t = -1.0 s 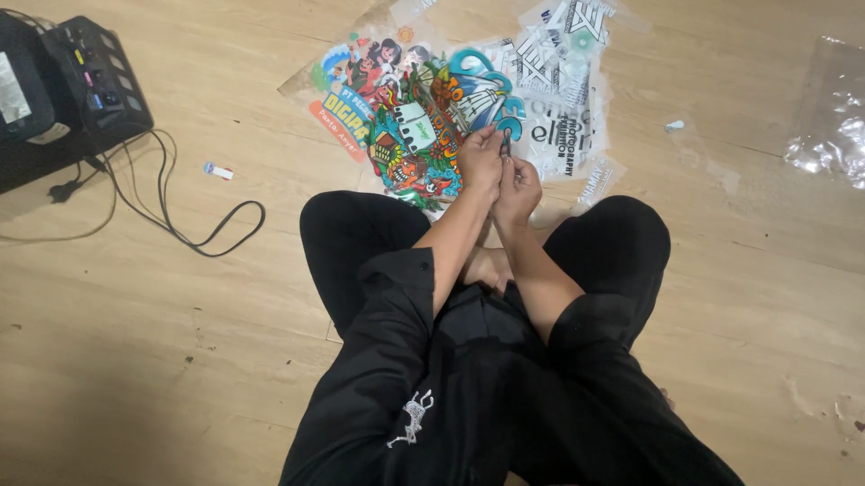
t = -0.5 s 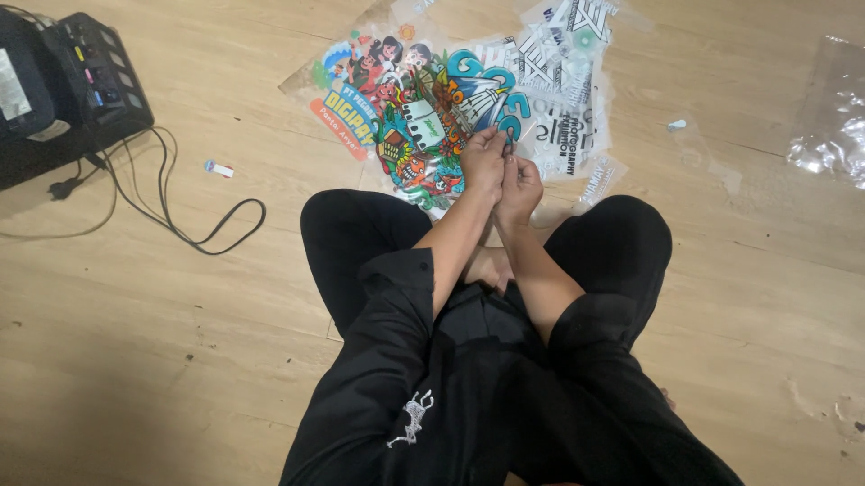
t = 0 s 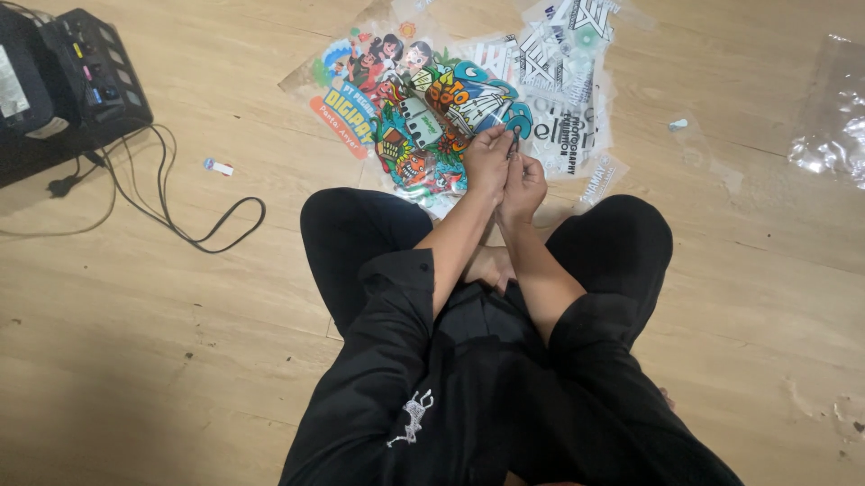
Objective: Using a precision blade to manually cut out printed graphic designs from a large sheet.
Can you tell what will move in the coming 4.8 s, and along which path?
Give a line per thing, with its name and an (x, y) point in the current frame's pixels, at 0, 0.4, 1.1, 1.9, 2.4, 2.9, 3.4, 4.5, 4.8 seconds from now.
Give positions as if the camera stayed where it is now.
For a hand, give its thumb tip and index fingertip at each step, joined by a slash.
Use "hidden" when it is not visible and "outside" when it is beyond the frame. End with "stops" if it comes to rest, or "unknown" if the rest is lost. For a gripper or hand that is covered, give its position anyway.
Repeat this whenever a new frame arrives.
right hand: (518, 155)/(513, 157) (520, 154)/(515, 157) (522, 153)/(515, 160) (523, 151)/(517, 157) (525, 150)/(519, 159) (523, 148)/(520, 157) (527, 147)/(526, 156) stops

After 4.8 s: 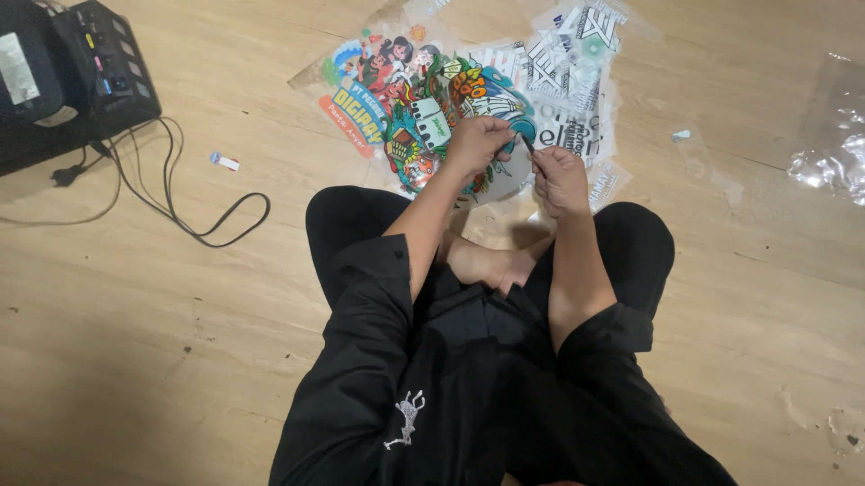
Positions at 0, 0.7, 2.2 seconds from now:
small precision blade: (528, 146) (527, 151) (511, 182)
left hand: (511, 134)/(510, 129) (508, 141)/(505, 136) (490, 173)/(489, 172)
right hand: (537, 151)/(538, 160) (535, 156)/(538, 163) (520, 187)/(522, 189)

